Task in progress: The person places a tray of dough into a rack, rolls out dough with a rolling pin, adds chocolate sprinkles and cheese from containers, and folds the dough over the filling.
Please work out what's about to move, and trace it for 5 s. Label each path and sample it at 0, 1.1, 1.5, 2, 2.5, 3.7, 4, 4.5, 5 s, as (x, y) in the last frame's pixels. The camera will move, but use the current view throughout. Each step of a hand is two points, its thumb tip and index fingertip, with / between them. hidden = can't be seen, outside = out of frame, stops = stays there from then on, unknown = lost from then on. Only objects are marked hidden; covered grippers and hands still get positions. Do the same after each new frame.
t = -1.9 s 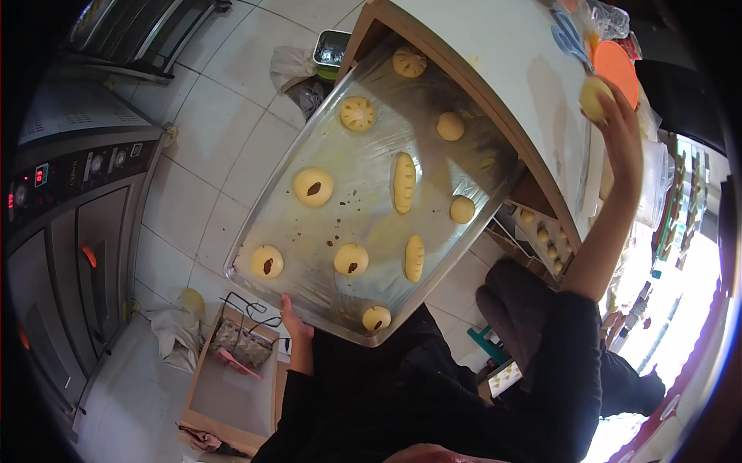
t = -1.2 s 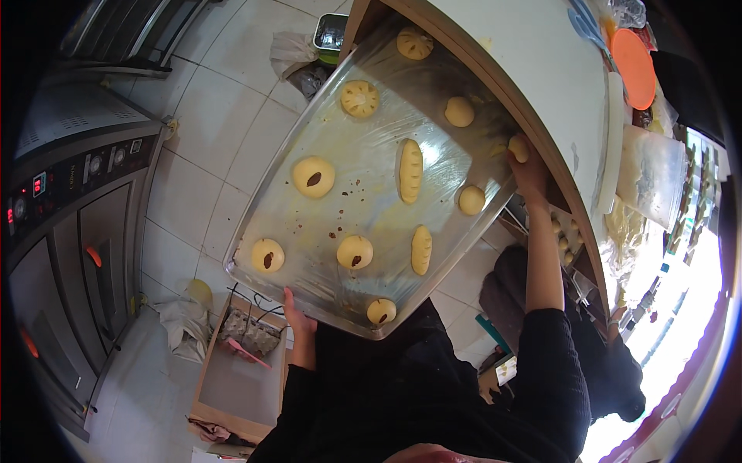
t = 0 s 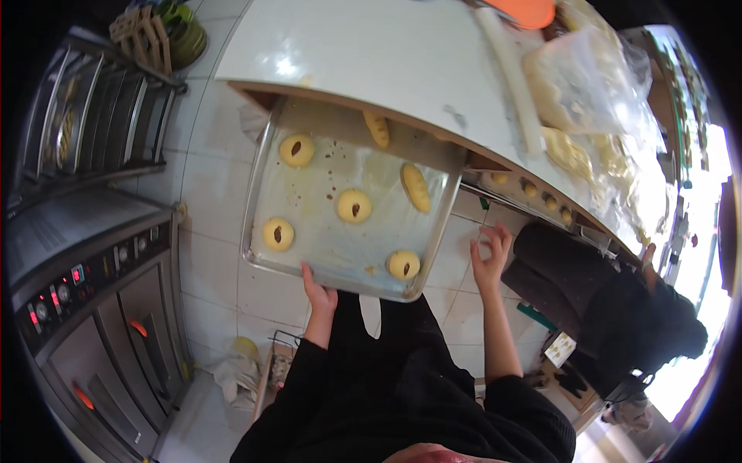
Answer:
metal baking tray with shaped buns: (350, 191) (373, 123) (360, 139) (365, 169) (351, 183) (225, 340) (105, 333) hidden hidden
left hand: (303, 263)/(315, 251) (285, 161)/(295, 165) (242, 160)/(245, 163) (263, 117)/(274, 126) (260, 127)/(267, 150) (206, 395)/(220, 395) (130, 404)/(143, 397) unknown
right hand: (475, 243)/(483, 231) (475, 287)/(480, 273) (462, 163)/(443, 160) (441, 216)/(435, 208) (463, 195)/(444, 208) (358, 374)/(367, 372) (205, 345)/(253, 337) unknown

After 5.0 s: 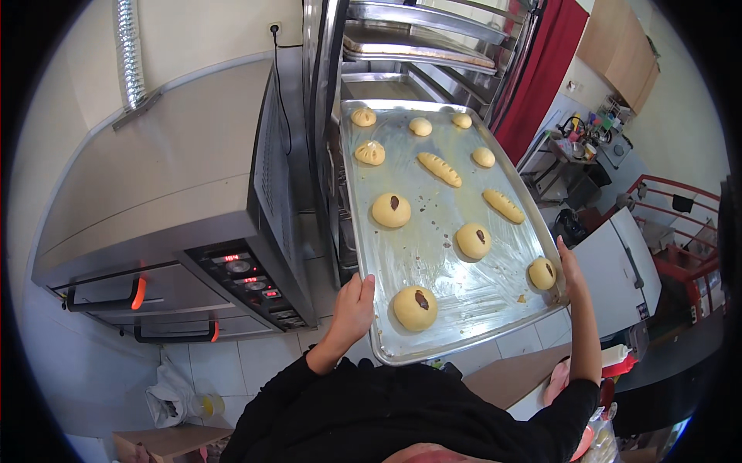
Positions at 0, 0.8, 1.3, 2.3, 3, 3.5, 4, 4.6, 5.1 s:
metal baking tray with shaped buns: (446, 218) (413, 116) (405, 101) (422, 102) stops
small round dough bun: (461, 120) (422, 68) (409, 61) hidden hidden hidden hidden hidden hidden
empty greased baking tray: (455, 433) (455, 433) (455, 433) (455, 433) (454, 437) outside outside outside outside
left hand: (370, 276)/(372, 280) (357, 140)/(364, 145) (338, 324)/(389, 328) (427, 419)/(427, 417) (387, 430)/(387, 428) (378, 432)/(377, 430) (380, 452)/(376, 450) (414, 444)/(405, 444) (453, 429)/(443, 429)
right hand: (561, 236)/(546, 251) (454, 155)/(446, 155) (432, 121)/(410, 127) (437, 461)/(430, 456) (433, 447)/(434, 448) outside outside outside outside

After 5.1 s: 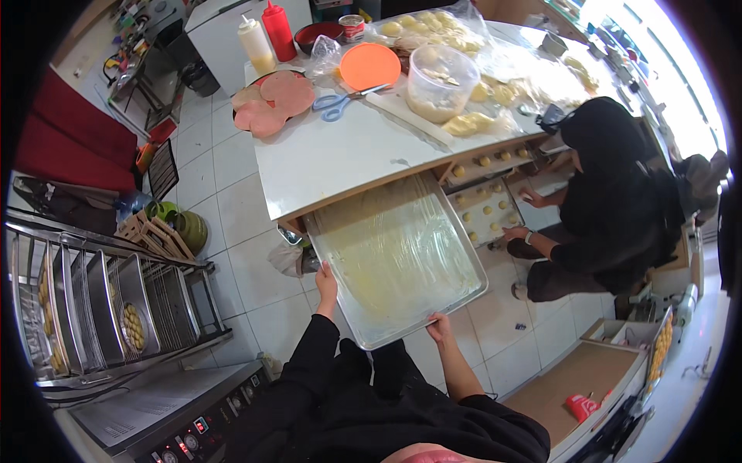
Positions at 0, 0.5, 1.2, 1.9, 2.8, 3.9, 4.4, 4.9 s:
empty greased baking tray: (394, 255) (376, 220) (346, 215) (422, 130) hidden hidden hidden hidden
white rolling pin: (409, 118) (409, 118) (409, 118) (406, 121) (287, 140) (345, 100) (324, 125) (231, 186)
large piece of yellow dough: hidden hidden hidden hidden hidden (484, 40) (498, 30) (539, 11)
clear plastic sheet: (527, 79) (527, 79) (527, 79) (527, 79) (527, 79) (513, 65) (519, 69) (519, 69)
left hand: (324, 260)/(330, 266) (307, 258)/(307, 259) (247, 247)/(247, 241) (383, 102)/(392, 84) (330, 102)/(320, 100) (366, 72)/(358, 74) (339, 90)/(335, 96) (250, 146)/(244, 152)
right hand: (429, 316)/(431, 315) (392, 252)/(394, 249) (374, 201)/(368, 209) (473, 112)/(466, 106) (497, 21)/(495, 20) (483, 40)/(479, 38) (496, 28)/(495, 24) (544, 11)/(537, 5)

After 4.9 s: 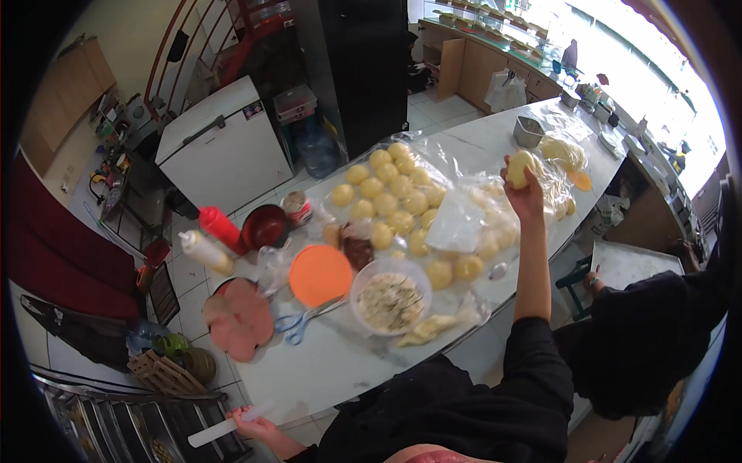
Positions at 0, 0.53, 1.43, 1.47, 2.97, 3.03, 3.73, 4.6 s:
white rolling pin: (230, 425) (209, 435) (208, 433) (209, 433) outside outside outside (230, 415)
large piece of yellow dough: (519, 169) (311, 391) (318, 377) (319, 378) (318, 385) (317, 385) (315, 381) (313, 387)
left hand: (234, 409)/(231, 412) (201, 431)/(198, 431) stops
right hand: (526, 169)/(517, 154) (323, 406)/(301, 381) (328, 384)/(315, 369) (327, 386)/(314, 371) (324, 393)/(315, 370) (325, 391)/(320, 370) (326, 384)/(322, 370) (322, 401)/(312, 374)

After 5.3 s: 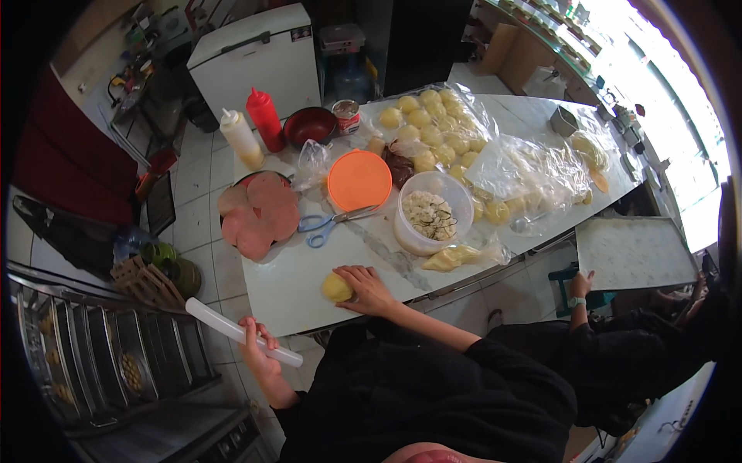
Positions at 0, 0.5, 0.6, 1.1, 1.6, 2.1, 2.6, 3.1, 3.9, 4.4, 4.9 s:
white rolling pin: (243, 333) (258, 318) (262, 315) (258, 317) (259, 321) (269, 312) (242, 323) (312, 308) (293, 260) (300, 282) (317, 332)
large piece of yellow dough: (337, 287) (341, 282) (342, 281) (342, 287) (342, 293) (333, 288) (306, 307) (309, 302) (301, 284) (301, 285) (307, 299)

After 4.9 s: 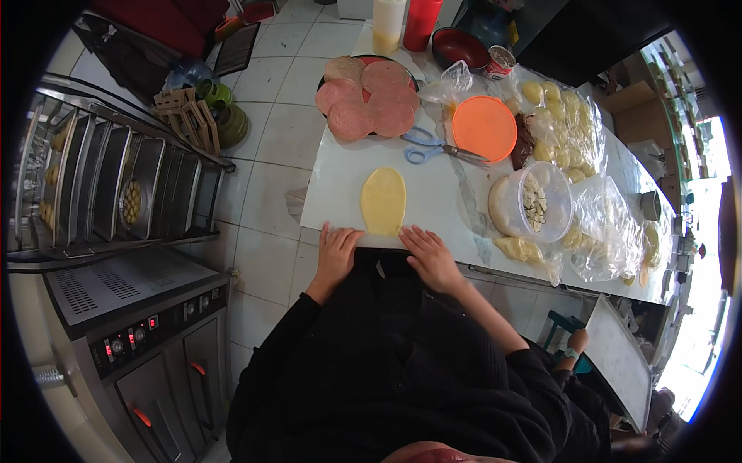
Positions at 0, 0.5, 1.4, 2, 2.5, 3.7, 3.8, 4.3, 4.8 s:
white rolling pin: (377, 241) (297, 234) (265, 227) (270, 226) (260, 228) (306, 208) (353, 207) (387, 182) (388, 164)
left hand: (355, 244)/(361, 228) (274, 258)/(265, 248) (254, 257)/(241, 249) (261, 255)/(247, 249) (257, 258)/(243, 252) (281, 239)/(273, 226) (305, 230)/(302, 215) (362, 158)/(353, 130) (352, 156)/(348, 140)
right hand: (413, 252)/(408, 226) (389, 190)/(389, 175) (407, 193)/(402, 177) (368, 264)/(369, 226) (346, 292)/(347, 287) (358, 238)/(361, 219) (382, 226)/(389, 203) (420, 168)/(440, 147) (424, 166)/(427, 147)

